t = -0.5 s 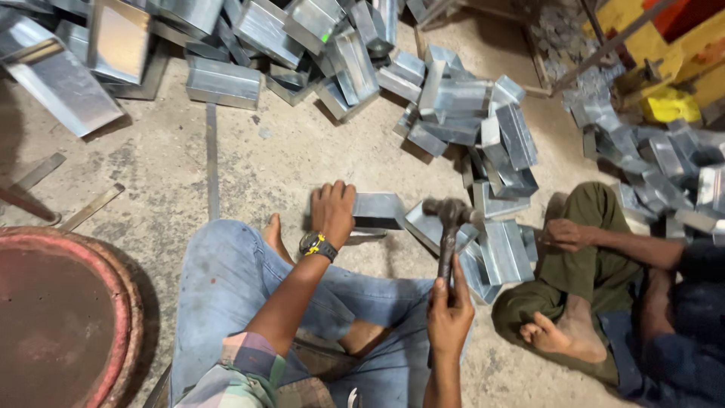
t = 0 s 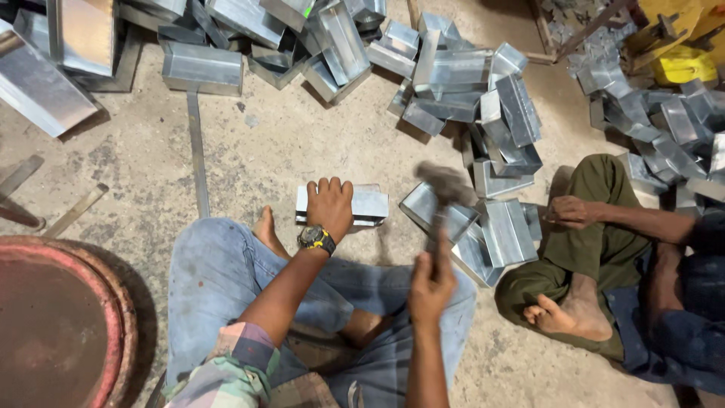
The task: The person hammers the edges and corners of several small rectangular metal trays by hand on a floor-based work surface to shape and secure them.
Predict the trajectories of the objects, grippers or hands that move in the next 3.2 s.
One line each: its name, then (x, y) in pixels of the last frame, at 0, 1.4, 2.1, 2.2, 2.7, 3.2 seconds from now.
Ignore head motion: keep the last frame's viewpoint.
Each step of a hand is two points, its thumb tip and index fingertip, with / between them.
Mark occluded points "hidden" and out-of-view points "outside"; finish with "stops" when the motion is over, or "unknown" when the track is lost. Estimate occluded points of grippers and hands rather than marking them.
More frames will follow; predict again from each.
ball-peen hammer: (439, 218) (457, 202) (432, 211) (427, 218) (401, 215) (408, 217)
right hand: (421, 249)/(443, 225) (448, 252)/(475, 217) (419, 257)/(437, 232) (414, 257)/(431, 233) (405, 253)/(418, 228) (404, 255)/(419, 229)

